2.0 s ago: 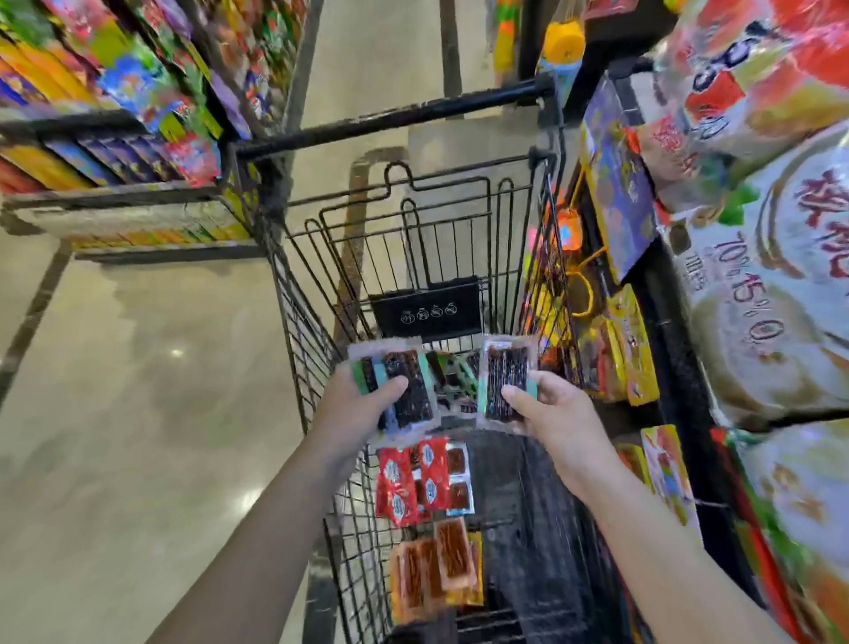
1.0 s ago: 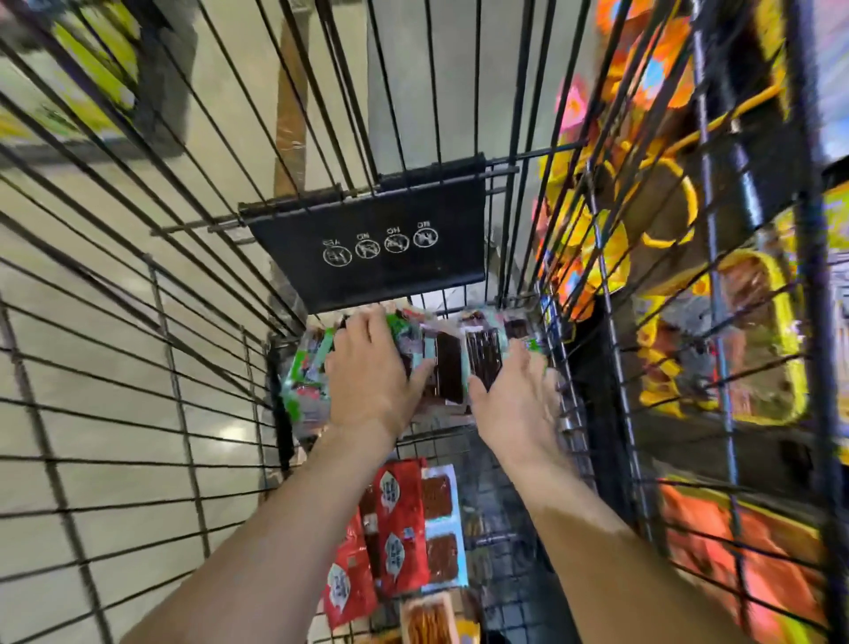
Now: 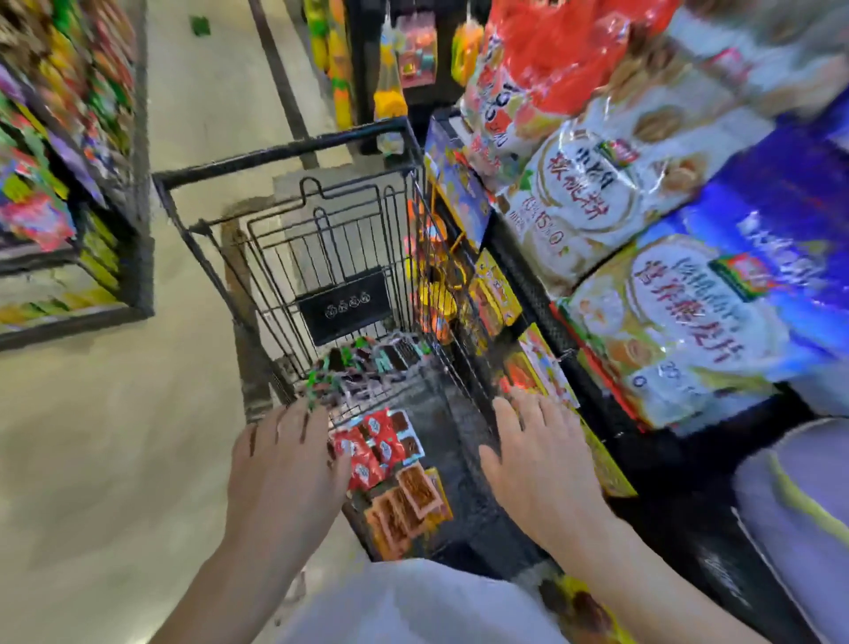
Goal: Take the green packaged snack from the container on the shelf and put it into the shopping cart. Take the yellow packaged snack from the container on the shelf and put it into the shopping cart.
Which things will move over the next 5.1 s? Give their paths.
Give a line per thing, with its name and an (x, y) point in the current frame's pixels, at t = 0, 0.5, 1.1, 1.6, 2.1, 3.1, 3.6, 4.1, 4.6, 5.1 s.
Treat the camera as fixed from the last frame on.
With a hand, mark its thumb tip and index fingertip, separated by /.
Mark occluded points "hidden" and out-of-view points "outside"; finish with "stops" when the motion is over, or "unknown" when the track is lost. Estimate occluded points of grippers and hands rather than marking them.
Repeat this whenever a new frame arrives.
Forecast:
left hand: (349, 445)/(322, 404) (530, 506)/(502, 436) outside outside outside outside outside outside outside outside
right hand: (491, 476)/(514, 423) (713, 639)/(773, 594) outside outside outside outside outside outside outside unknown

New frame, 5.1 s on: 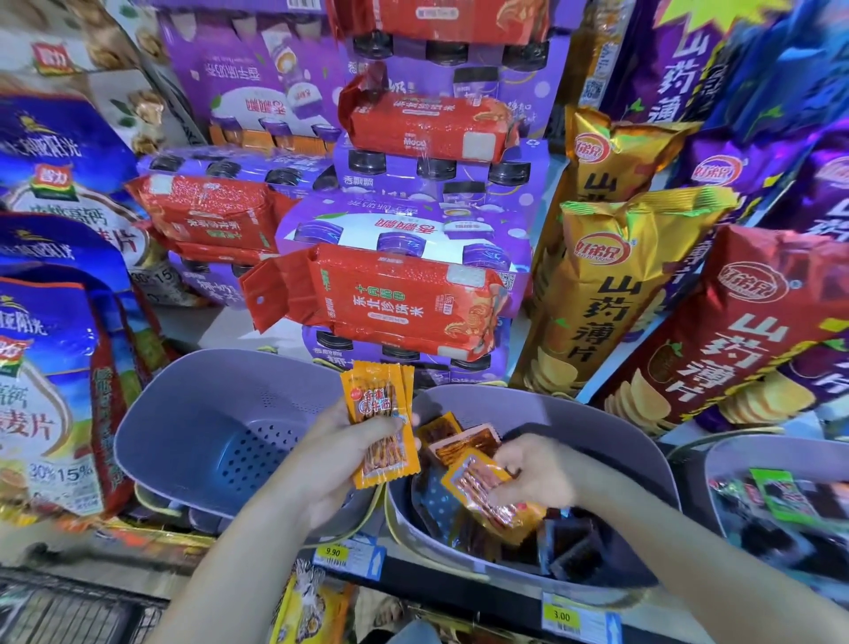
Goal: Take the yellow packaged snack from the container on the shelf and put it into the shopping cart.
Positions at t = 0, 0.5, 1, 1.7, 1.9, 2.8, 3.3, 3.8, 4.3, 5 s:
bunch of yellow snack packets: (381, 422) (422, 433) (372, 429) (367, 432) (370, 433) (435, 431) (381, 415) (365, 419) (417, 430) (356, 425)
left hand: (403, 418)/(402, 397) (428, 386)/(435, 393) (381, 405)/(378, 392) (375, 404)/(374, 391) (377, 405)/(375, 391) (432, 386)/(444, 383) (395, 396)/(384, 377) (378, 398)/(368, 379) (426, 408)/(417, 385) (373, 410)/(361, 383)

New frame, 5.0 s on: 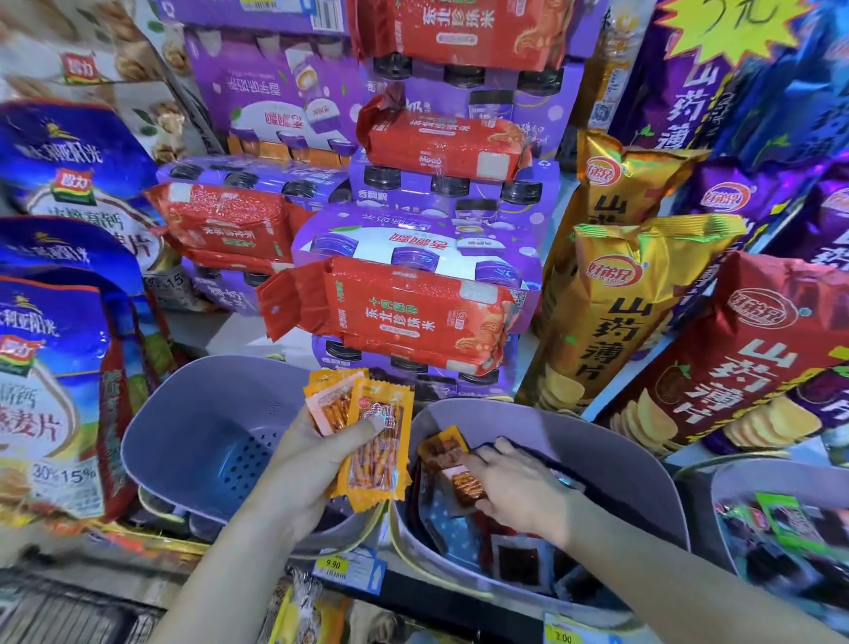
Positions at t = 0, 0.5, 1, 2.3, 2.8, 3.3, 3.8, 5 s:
bunch of yellow snack packets: (363, 437) (362, 434) (360, 431) hidden hidden outside outside outside
pink and yellow snack packet pair: (458, 471) (458, 466) (444, 467) (397, 501) outside outside outside outside
right hand: (478, 498)/(465, 451) (475, 473)/(478, 462) (452, 476)/(455, 454) (396, 462)/(386, 453) outside outside outside outside

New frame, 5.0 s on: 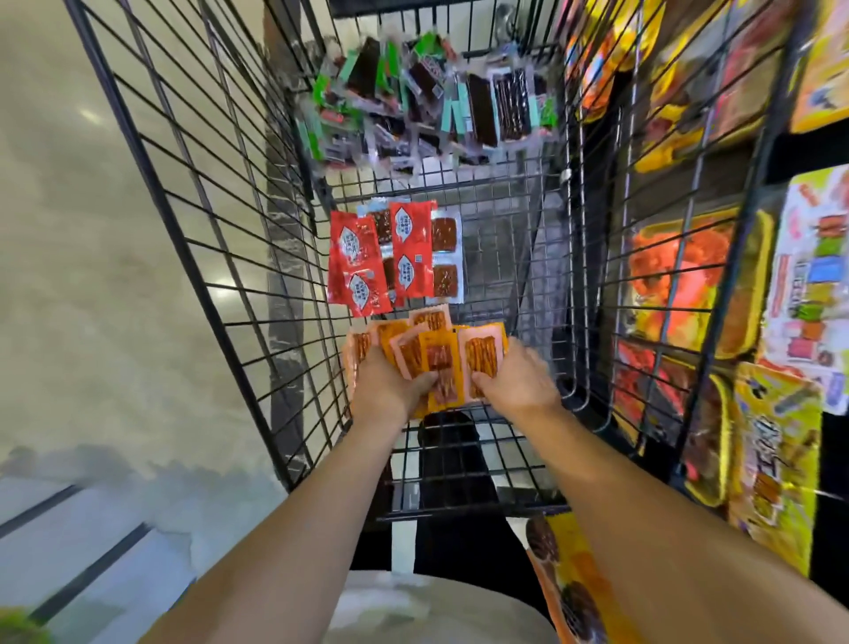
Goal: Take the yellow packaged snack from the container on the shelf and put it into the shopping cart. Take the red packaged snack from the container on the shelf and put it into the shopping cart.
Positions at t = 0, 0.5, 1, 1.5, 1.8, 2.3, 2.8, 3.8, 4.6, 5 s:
left hand: (438, 372)/(400, 350) (396, 407)/(368, 369) outside/(82, 568) unknown
right hand: (474, 373)/(502, 353) (505, 404)/(544, 360) outside outside outside outside outside outside unknown

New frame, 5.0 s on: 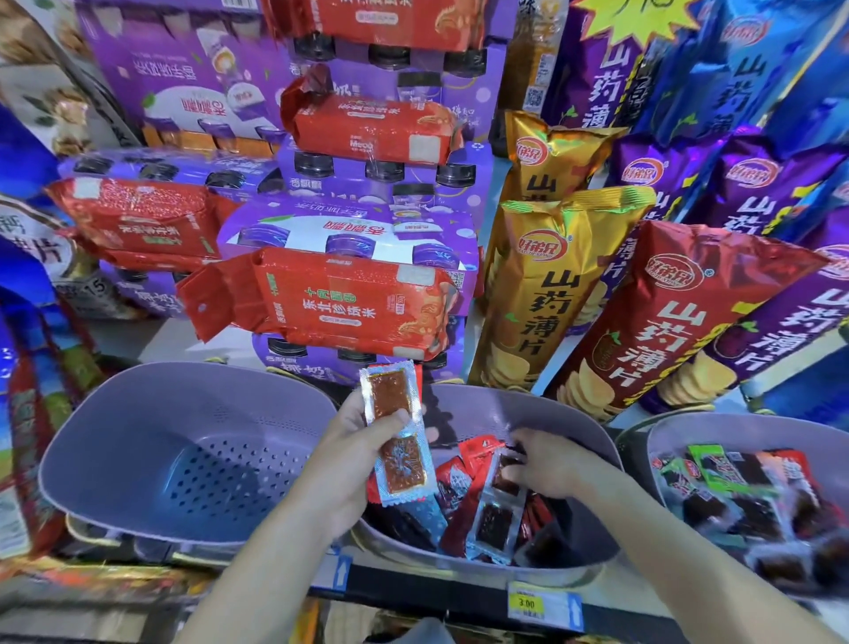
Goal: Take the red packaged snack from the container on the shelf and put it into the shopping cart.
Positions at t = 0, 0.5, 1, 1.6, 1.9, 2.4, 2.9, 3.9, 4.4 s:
bunch of red snack packets: (397, 433) (397, 432) (433, 447) (404, 436) (403, 437) (442, 439) (396, 430) stops
left hand: (407, 415)/(407, 391) (407, 407)/(408, 386) (458, 399)/(454, 379) (420, 415)/(412, 391) (419, 413)/(411, 390) (431, 390)/(444, 390) (414, 416)/(406, 391) (414, 413)/(404, 385) (410, 409)/(401, 388)
right hand: (505, 467)/(502, 466) (502, 480)/(505, 474) (455, 419)/(446, 405) (530, 496)/(534, 493) (513, 463)/(502, 457) (462, 380)/(463, 373) (475, 434)/(490, 449) (485, 426)/(483, 415) (453, 404)/(455, 412)

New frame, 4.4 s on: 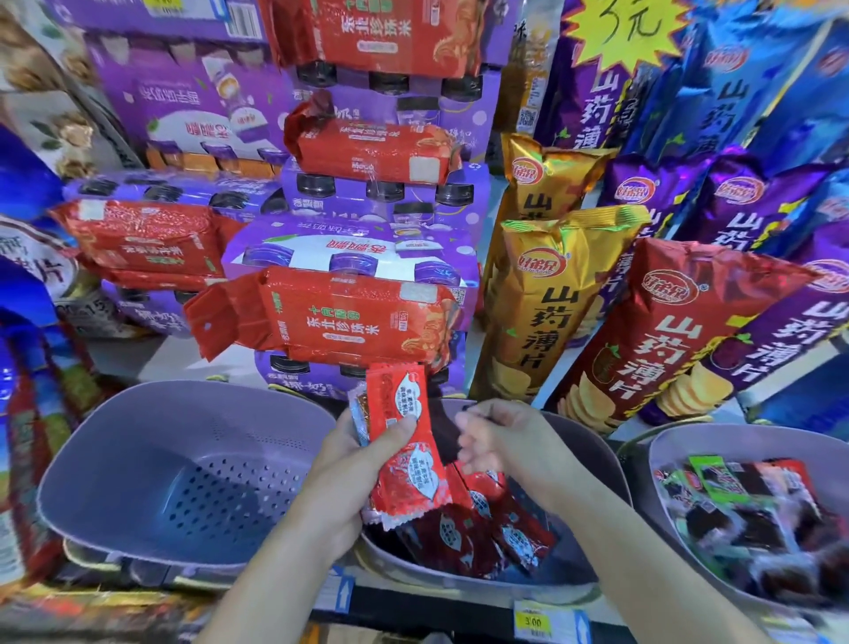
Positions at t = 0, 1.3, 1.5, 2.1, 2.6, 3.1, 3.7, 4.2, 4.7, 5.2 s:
bunch of red snack packets: (402, 444) (331, 468) (296, 545) outside hidden outside outside outside outside outside
pair of red snack packets: (497, 520) (511, 455) (468, 483) outside outside outside outside outside outside outside
left hand: (415, 425)/(405, 404) (345, 446)/(339, 432) (308, 522)/(305, 502) outside unknown
right hand: (456, 419)/(458, 427) (503, 441)/(492, 428) (460, 463)/(449, 443) outside outside outside outside outside outside outside

